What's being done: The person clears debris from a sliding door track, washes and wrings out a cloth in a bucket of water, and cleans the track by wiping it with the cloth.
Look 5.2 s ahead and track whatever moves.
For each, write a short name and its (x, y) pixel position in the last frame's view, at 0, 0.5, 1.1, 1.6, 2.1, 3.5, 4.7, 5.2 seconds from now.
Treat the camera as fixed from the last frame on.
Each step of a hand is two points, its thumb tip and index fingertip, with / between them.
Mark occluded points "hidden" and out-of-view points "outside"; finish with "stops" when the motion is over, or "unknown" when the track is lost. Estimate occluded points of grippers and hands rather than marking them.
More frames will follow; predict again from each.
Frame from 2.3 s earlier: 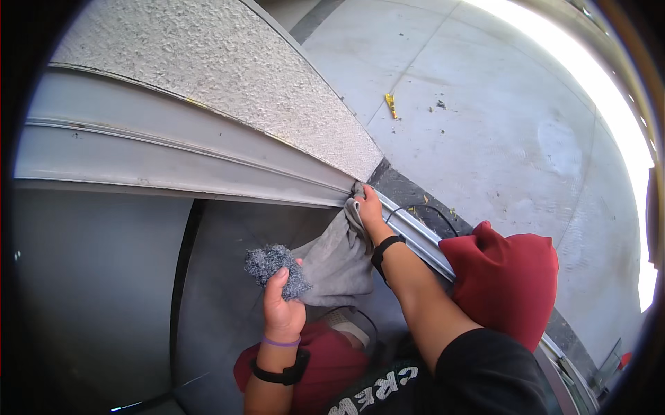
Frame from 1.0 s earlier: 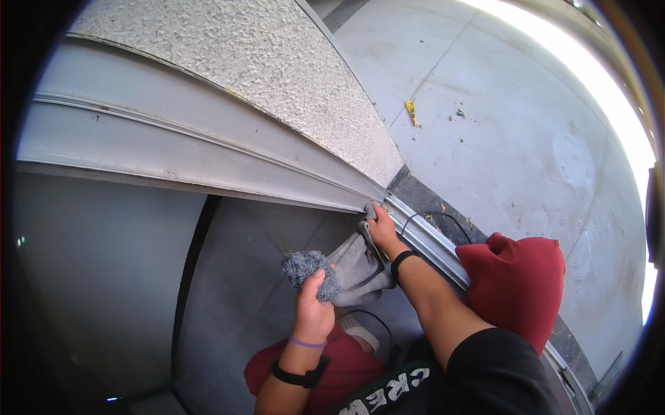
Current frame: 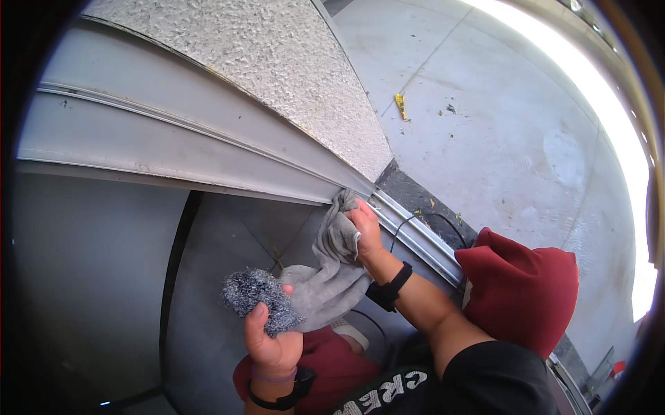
grey cleaning cloth: (332, 265) (342, 257) (242, 312) outside (311, 359) (353, 300) (351, 284) (348, 296)
steel wool scourer: (260, 298) (282, 273) (174, 345) (165, 365) (216, 365) (322, 322) (307, 318) (303, 325)
left hand: (255, 306)/(261, 283) (289, 275)/(291, 262) (177, 356)/(173, 308) (189, 398)/(179, 330) (230, 379)/(227, 348) (329, 329)/(338, 316) (311, 335)/(318, 310) (300, 344)/(309, 319)
right hand: (347, 213)/(343, 203) (372, 201)/(363, 199) (241, 281)/(215, 243) outside/(76, 381) (384, 318)/(376, 303) (393, 261)/(396, 262) (377, 206)/(374, 206) (414, 184)/(418, 187)

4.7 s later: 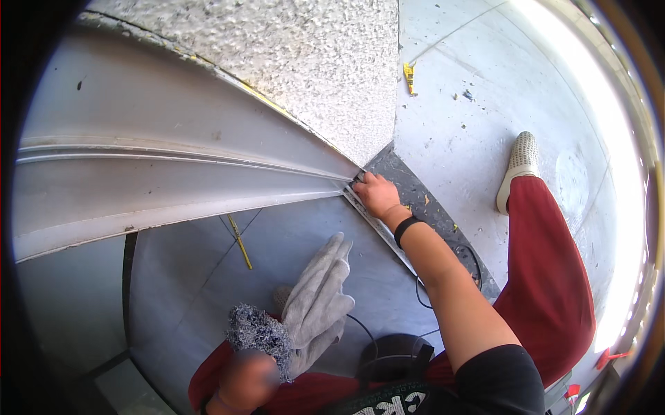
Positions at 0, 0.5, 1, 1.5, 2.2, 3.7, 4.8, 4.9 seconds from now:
grey cleaning cloth: (317, 301) (312, 315) (316, 308) (300, 300) (296, 302) (308, 300) (301, 305) (297, 310)
steel wool scourer: (259, 338) (253, 345) (249, 347) (227, 340) (220, 344) (226, 339) (215, 346) (213, 347)
left hand: (263, 362)/(273, 327) (249, 372)/(262, 337) (239, 369)/(254, 343) (238, 363)/(247, 343) (232, 373)/(242, 353) (218, 373)/(229, 330) (235, 369)/(237, 361) (228, 363)/(228, 350)
right hand: (362, 192)/(358, 191) (410, 175)/(414, 178) (366, 195)/(358, 192) (359, 192)/(354, 190) (361, 194)/(352, 190) (360, 194)/(352, 187) (385, 203)/(378, 202) (386, 207)/(378, 204)

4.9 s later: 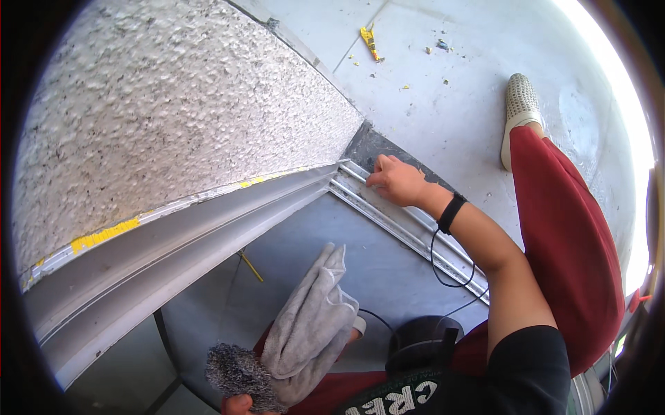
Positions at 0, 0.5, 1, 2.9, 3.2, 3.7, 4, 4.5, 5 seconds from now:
grey cleaning cloth: (312, 322) (314, 316) (320, 316) (303, 329) (300, 331) (297, 329) (301, 331) (331, 326) (367, 261)
steel wool scourer: (242, 376) (242, 376) (247, 373) (243, 373) (246, 370) (244, 371) (247, 369) (276, 373) (330, 353)
left hand: (259, 386)/(256, 375) (249, 388)/(259, 368) (234, 403)/(247, 362) (233, 395)/(244, 361) (248, 387)/(254, 358) (237, 391)/(254, 352) (235, 389)/(251, 355) (284, 394)/(288, 362) (346, 369)/(353, 357)
right hand: (381, 191)/(372, 189) (370, 198)/(358, 193) (368, 190)/(366, 188) (365, 193)/(363, 189) (361, 188)/(353, 183) (361, 188)/(349, 179) (366, 190)/(363, 186) (345, 250)/(344, 254) (382, 161)/(376, 153)

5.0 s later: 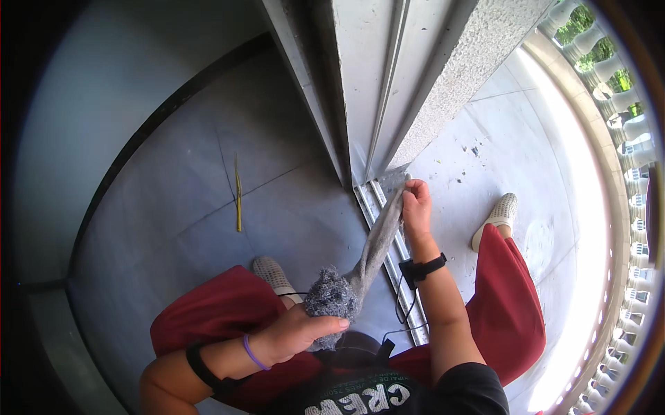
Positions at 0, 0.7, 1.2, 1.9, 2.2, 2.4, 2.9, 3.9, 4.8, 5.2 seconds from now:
grey cleaning cloth: (378, 246) (357, 257) (351, 260) stops
steel wool scourer: (330, 303) (329, 312) (322, 311) (320, 311) (320, 310) (320, 310) (319, 308) stops
left hand: (345, 321)/(349, 314) (342, 340)/(349, 323) (337, 337)/(340, 324) (337, 336)/(340, 328) (335, 337)/(339, 327) (336, 336)/(341, 325) (336, 331)/(340, 323) (326, 344)/(337, 327) (335, 331)/(340, 324) (329, 336)/(336, 328)
right hand: (405, 193)/(405, 185) (364, 198)/(359, 191) (367, 204)/(366, 196) (373, 201)/(374, 198) (364, 200)/(367, 198) (361, 197)/(363, 194) (361, 203)/(359, 195) (365, 197)/(362, 190) (361, 206)/(358, 197) (364, 195)/(367, 193)

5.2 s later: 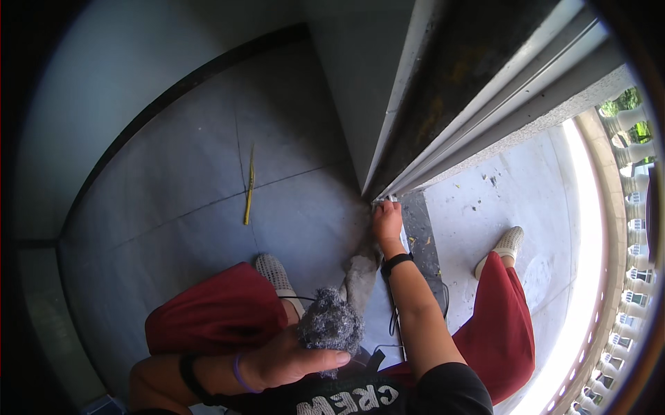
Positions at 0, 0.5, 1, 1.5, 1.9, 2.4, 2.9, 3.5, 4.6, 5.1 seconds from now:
grey cleaning cloth: (362, 272) (356, 271) (357, 271) (354, 272) (357, 272) (354, 272) (359, 267) (364, 276) (361, 331) (363, 336)
steel wool scourer: (330, 326) (322, 326) (319, 327) (320, 327) (316, 325) (316, 325) (314, 324) (314, 326) (317, 351) (319, 347)
left hand: (344, 354)/(350, 346) (334, 360)/(347, 338) (332, 361)/(344, 337) (330, 359)/(343, 339) (329, 357)/(341, 338) (329, 355)/(337, 342) (325, 358)/(337, 335) (324, 363)/(339, 329) (327, 374)/(341, 352) (326, 368)/(340, 347)
right hand: (378, 208)/(382, 206) (375, 205)/(382, 199) (375, 209)/(374, 203) (378, 209)/(386, 199) (375, 210)/(374, 204) (377, 205)/(378, 204) (380, 215)/(375, 205) (386, 242)/(385, 237) (402, 321)/(401, 316) (407, 331)/(406, 328)

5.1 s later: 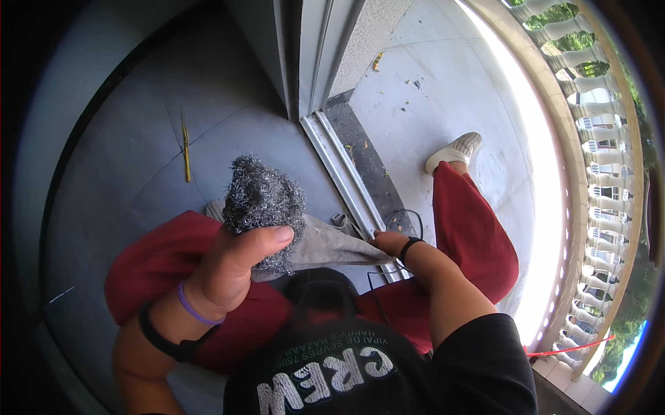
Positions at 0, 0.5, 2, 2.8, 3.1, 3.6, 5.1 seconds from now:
grey cleaning cloth: (328, 245) (338, 205) (346, 192) (310, 168) (319, 192) (314, 172) (305, 188)
steel wool scourer: (264, 209) (258, 162) (287, 228) (262, 209) (263, 212) (265, 223) (253, 192)
left hand: (278, 231)/(288, 208) (255, 171)/(283, 150) (306, 273)/(314, 251) (284, 243)/(290, 237) (278, 252)/(289, 215) (289, 279)/(303, 242) (255, 219)/(265, 192)
right hand: (377, 245)/(375, 244) (420, 198)/(417, 194) (384, 146)/(381, 150) (304, 148)/(312, 125) (323, 179)/(333, 159) (324, 136)/(322, 134) (324, 139)/(323, 130)

